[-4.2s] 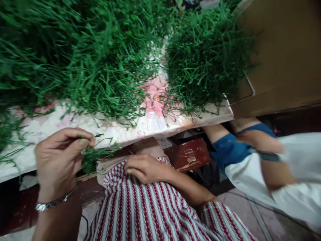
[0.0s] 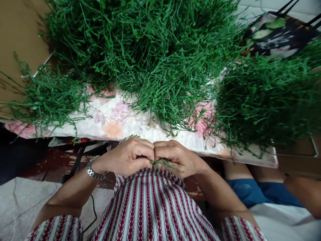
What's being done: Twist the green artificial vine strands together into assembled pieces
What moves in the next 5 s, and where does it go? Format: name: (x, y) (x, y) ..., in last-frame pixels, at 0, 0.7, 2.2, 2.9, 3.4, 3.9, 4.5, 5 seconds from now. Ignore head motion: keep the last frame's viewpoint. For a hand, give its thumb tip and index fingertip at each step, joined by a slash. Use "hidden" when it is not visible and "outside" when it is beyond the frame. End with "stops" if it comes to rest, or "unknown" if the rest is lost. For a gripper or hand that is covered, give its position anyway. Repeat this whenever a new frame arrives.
bunch of green artificial vine strands: (150, 163) (147, 150) (134, 155) (142, 152) (147, 146) (152, 157) (149, 160) (154, 150)
assembled green vine sprig: hidden hidden (169, 155) (161, 144) (163, 148) (166, 161) (167, 161) (167, 143)
left hand: (152, 159)/(147, 167) (152, 141)/(151, 148) (146, 147)/(140, 152) (153, 138)/(155, 136) (148, 145)/(149, 147) (149, 156)/(146, 161) (153, 161)/(146, 166) (156, 147)/(158, 145)
right hand: (156, 162)/(163, 167) (154, 140)/(153, 144) (164, 157)/(162, 162) (149, 146)/(150, 146) (154, 150)/(153, 148) (159, 160)/(158, 164) (159, 167)/(162, 168) (159, 146)/(157, 140)

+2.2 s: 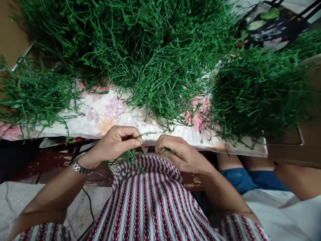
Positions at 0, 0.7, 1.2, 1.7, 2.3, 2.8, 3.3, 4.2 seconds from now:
bunch of green artificial vine strands: (130, 153) (138, 149) (144, 142) (149, 153) (147, 156) (151, 146) (148, 150) (145, 155)
assembled green vine sprig: (167, 151) (158, 140) (160, 144) (164, 156) (165, 157) (165, 139) (162, 141) (161, 147)
left hand: (143, 143)/(137, 149) (150, 134)/(152, 132) (145, 142)/(146, 144) (147, 152)/(143, 158) (150, 157)/(143, 163) (153, 143)/(155, 141) (152, 140)/(154, 138) (146, 133)/(142, 140)
right hand: (161, 153)/(160, 158) (146, 143)/(147, 142) (151, 146)/(150, 145) (157, 156)/(156, 160) (157, 163)/(160, 165) (157, 142)/(154, 136) (152, 144)/(150, 142) (150, 147)/(151, 149)

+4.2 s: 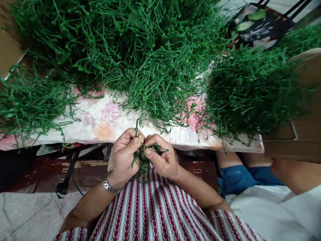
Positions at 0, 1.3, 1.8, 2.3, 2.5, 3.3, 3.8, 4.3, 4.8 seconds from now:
bunch of green artificial vine strands: (140, 158) (137, 157) (125, 152) (135, 148) (137, 144) (145, 142) (145, 149) (144, 149) (142, 143)
assembled green vine sprig: (156, 149) (156, 143) (308, 120) hidden hidden hidden hidden hidden hidden
left hand: (141, 136)/(137, 143) (141, 143)/(136, 153) (124, 135)/(119, 144) (136, 130)/(132, 137) (139, 123)/(134, 133) (146, 133)/(147, 136) (151, 138)/(155, 139) (149, 137)/(150, 141) (144, 131)/(146, 134)
right hand: (145, 150)/(146, 152) (142, 151)/(144, 150) (271, 121)/(267, 125) (272, 72)/(282, 64) (311, 61)/outside (149, 142)/(148, 134) (154, 145)/(149, 135) (150, 149)/(153, 148) (151, 138)/(145, 136)

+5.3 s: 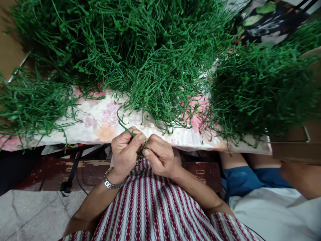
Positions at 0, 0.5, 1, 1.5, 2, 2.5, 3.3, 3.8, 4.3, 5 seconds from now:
bunch of green artificial vine strands: (139, 145) (129, 146) (131, 144) (121, 157) (113, 145) (124, 146) (134, 160) (134, 152) (141, 155) (141, 159)
left hand: (142, 132)/(141, 139) (137, 124)/(135, 130) (141, 130)/(142, 133) (132, 154)/(129, 148) (120, 149)/(122, 151) (121, 152)/(123, 153) (132, 160)/(129, 171) (137, 148)/(135, 154) (140, 150)/(139, 158) (140, 155)/(138, 163)
right hand: (145, 152)/(147, 158) (161, 135)/(156, 136) (135, 148)/(143, 152) (125, 141)/(131, 142) (117, 141)/(117, 141) (130, 151)/(128, 144) (144, 157)/(143, 162) (140, 144)/(144, 150) (140, 160)/(147, 164) (142, 161)/(147, 165)

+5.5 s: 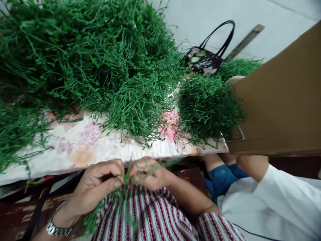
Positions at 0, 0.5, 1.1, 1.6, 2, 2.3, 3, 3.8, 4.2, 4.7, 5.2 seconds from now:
bunch of green artificial vine strands: (123, 189) (143, 167) (132, 169) (128, 173) (105, 175) (114, 171) (124, 170) (136, 159) (131, 158) (136, 160) (139, 167)
assembled green vine sprig: hidden hidden hidden (147, 170) (149, 186) (159, 151) hidden hidden hidden hidden hidden
left hand: (123, 180)/(119, 189) (141, 154)/(144, 157) (141, 157)/(137, 158) (134, 163)/(131, 166) (117, 156)/(114, 160) (120, 155)/(119, 156) (125, 154)/(124, 155) (135, 150)/(136, 153) (130, 150)/(132, 151) (136, 156)/(139, 153) (133, 166)/(137, 161)
right hand: (131, 183)/(131, 185) (143, 159)/(140, 162) (143, 167)/(142, 168) (141, 175)/(139, 175) (144, 185)/(144, 188) (157, 152)/(154, 155) (214, 95)/(216, 93) (147, 166)/(142, 158) (137, 158)/(136, 161) (137, 164)/(134, 163) (140, 165)/(136, 165)

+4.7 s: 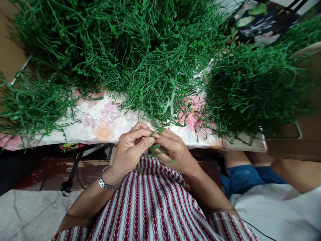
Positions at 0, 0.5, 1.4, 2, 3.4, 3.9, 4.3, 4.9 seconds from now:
bunch of green artificial vine strands: (153, 142) (156, 149) (147, 141) (146, 143) (141, 145) (136, 154) (130, 157) (105, 134)
left hand: (155, 138)/(158, 135) (150, 147)/(155, 143) (138, 140)/(142, 138) (141, 145)/(140, 149) (142, 146)/(141, 146) (139, 146)/(137, 146) (128, 145)/(126, 151) (101, 128)/(98, 131)
right hand: (153, 146)/(151, 145) (157, 147)/(153, 147) (151, 139)/(150, 142) (143, 148)/(146, 147) (143, 151)/(142, 145) (139, 156)/(142, 156) (142, 161)/(146, 164) (144, 152)/(135, 149)

